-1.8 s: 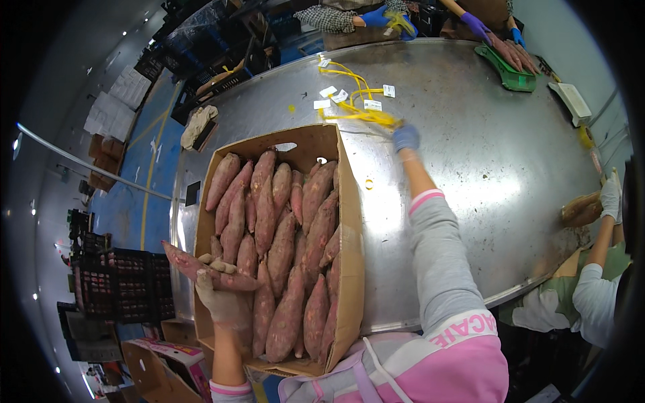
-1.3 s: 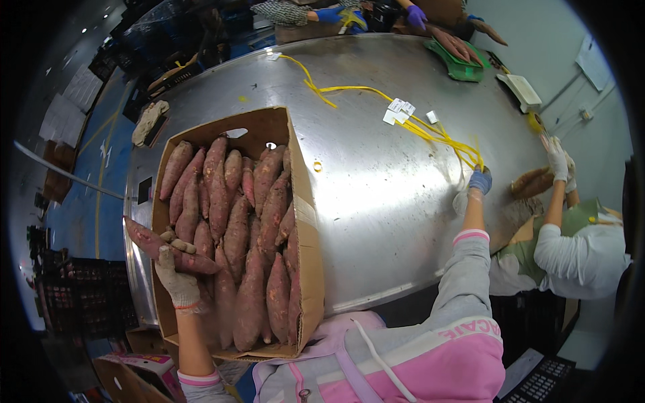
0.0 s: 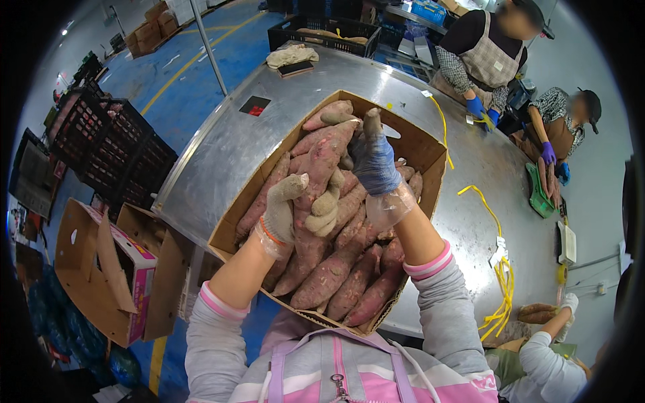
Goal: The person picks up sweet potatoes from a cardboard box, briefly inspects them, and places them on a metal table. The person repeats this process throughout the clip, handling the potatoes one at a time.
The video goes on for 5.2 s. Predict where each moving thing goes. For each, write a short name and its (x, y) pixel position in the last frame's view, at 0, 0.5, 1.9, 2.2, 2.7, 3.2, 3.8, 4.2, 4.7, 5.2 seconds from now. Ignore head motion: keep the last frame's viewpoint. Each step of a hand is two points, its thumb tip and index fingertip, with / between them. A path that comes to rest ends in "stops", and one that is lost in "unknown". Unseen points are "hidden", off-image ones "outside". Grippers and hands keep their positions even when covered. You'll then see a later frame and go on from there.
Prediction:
slender sweet potato: (322, 166) (316, 191) (294, 155) (386, 118) (484, 197) (492, 169) (480, 210) (480, 210) hidden hidden
large rough sweet potato: hidden hidden hidden hidden (281, 219) (275, 205) (322, 215) (325, 184) (358, 158) (346, 163)
left hand: (301, 177)/(341, 176) (300, 155)/(334, 161) (285, 145)/(287, 143) (315, 171)/(297, 155) (292, 236)/(273, 196) (287, 199)/(276, 175) (334, 178)/(338, 180) (300, 137)/(321, 144) (362, 193)/(344, 142) (349, 190)/(333, 153)
right hand: (360, 109)/(333, 129) (350, 118)/(342, 120) (292, 201)/(287, 180) (376, 123)/(356, 122) (475, 198)/(479, 200) (485, 167)/(488, 160) (360, 119)/(356, 121) (325, 196)/(312, 168) (366, 143)/(352, 142) (379, 127)/(371, 146)

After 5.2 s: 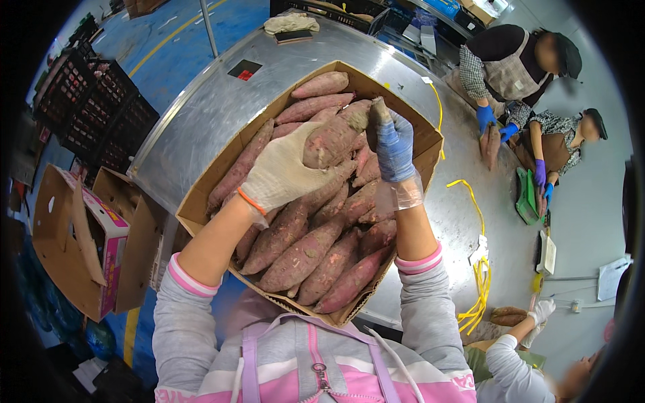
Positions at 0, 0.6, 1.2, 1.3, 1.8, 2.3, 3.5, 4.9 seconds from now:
large rough sweet potato: (335, 137) (341, 140) (341, 140) (341, 139) (333, 129) (336, 135) (397, 130) (506, 216)
left hand: (334, 167)/(321, 125) (313, 157)/(320, 122) (318, 158)/(322, 121) (319, 160)/(322, 121) (320, 156)/(310, 117) (326, 164)/(315, 125) (368, 103)/(363, 92) (313, 108)/(319, 119)
right hand: (376, 103)/(364, 122) (364, 106)/(357, 122) (376, 100)/(367, 118) (376, 102)/(370, 120) (357, 108)/(344, 115) (353, 113)/(349, 126) (359, 151)/(364, 116) (352, 140)/(369, 108)

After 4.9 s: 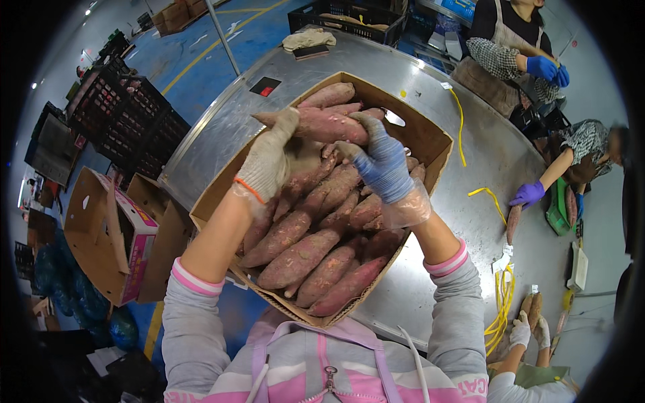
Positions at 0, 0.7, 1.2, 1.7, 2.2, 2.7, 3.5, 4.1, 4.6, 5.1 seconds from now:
tapered sweet potato: (321, 125) (332, 144) (333, 148) (328, 136) (338, 156) (303, 145) (505, 192) (493, 162) (401, 130) (389, 146)
left hand: (297, 119)/(309, 128) (328, 168)/(311, 146) (330, 178)/(336, 174) (326, 168)/(317, 134) (334, 180)/(332, 147) (304, 140)/(324, 145) (323, 158)/(323, 131) (366, 162)/(360, 131) (365, 101)/(362, 110) (367, 113)/(368, 127)
right hand: (341, 147)/(358, 114) (376, 115)/(353, 122) (366, 121)/(350, 123) (343, 135)/(350, 120) (371, 120)/(359, 136) (364, 120)/(373, 102) (509, 202)/(495, 202) (501, 184)/(491, 189) (430, 166)/(412, 172) (396, 213)/(399, 207)

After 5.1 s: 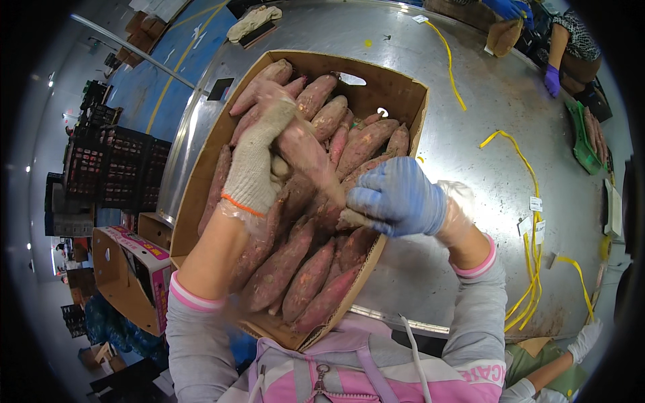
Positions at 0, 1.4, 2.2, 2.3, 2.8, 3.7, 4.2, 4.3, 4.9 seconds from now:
tapered sweet potato: (300, 144) (529, 217) (529, 217) (529, 217) hidden hidden hidden hidden hidden
long thick sweet potato: (257, 247) (235, 201) (227, 208) (218, 196) (264, 190) (186, 178) (186, 174) stops
left hand: (277, 103)/(293, 115) (246, 207)/(240, 171) (243, 220)/(224, 202) (261, 244)/(243, 233) (244, 186)/(252, 146) (171, 148)/(200, 146) (171, 149)/(191, 149) (170, 148)/(189, 150) (179, 148)/(201, 146)
right hand: (351, 219)/(357, 208) (320, 184)/(325, 155) (274, 177)/(287, 165) (269, 151)/(252, 171) (289, 133)/(280, 133) (236, 227)/(245, 220) (256, 214)/(266, 202) (255, 212)/(261, 195) (251, 223)/(262, 209)

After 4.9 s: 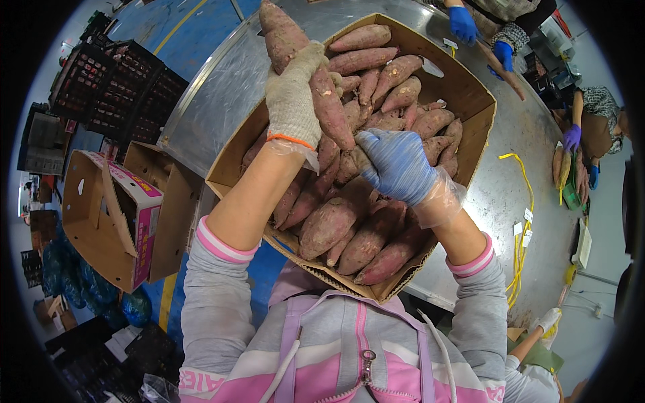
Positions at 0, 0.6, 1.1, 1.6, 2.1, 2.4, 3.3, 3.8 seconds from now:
long thick sweet potato: (307, 76) (307, 79) (311, 76) (300, 68) (394, 105) (401, 107) (401, 106) (380, 130)
left hand: (307, 45)/(316, 58) (296, 43)/(315, 57) (297, 41)/(316, 44) (282, 40)/(303, 32) (385, 137)/(389, 85) (385, 121)/(392, 75) (394, 144)/(392, 99) (380, 159)/(384, 125)
right hand: (352, 154)/(362, 145) (359, 142)/(355, 141) (361, 146)/(356, 147) (355, 162)/(341, 161) (470, 84)/(442, 103) (457, 78)/(438, 105) (484, 92)/(447, 108) (433, 100)/(423, 117)

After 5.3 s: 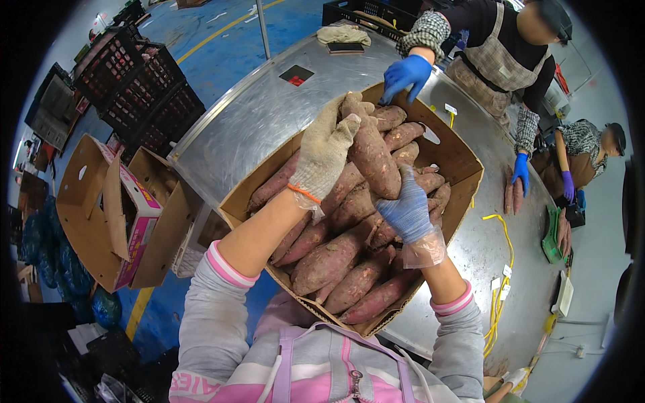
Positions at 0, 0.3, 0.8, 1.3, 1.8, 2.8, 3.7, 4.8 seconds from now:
long thick sweet potato: (371, 149) (365, 153) (358, 167) (368, 160) (426, 132) (503, 230) stops
plump sweet potato: (329, 260) (329, 260) (329, 260) (329, 260) (329, 260) (336, 245) (371, 198) (398, 170)
left hand: (356, 113)/(358, 98) (329, 98)/(360, 94) (329, 103)/(359, 108) (358, 117)/(358, 119) (385, 185)/(379, 159) (362, 240)/(367, 203) (388, 152)/(396, 126) (382, 198)/(385, 152)
right hand: (370, 193)/(389, 165) (372, 208)/(377, 166) (378, 222)/(363, 203) (395, 168)/(374, 166) (416, 172)/(413, 155) (508, 217)/(515, 220) (420, 124)/(408, 111) (419, 149)/(407, 150)

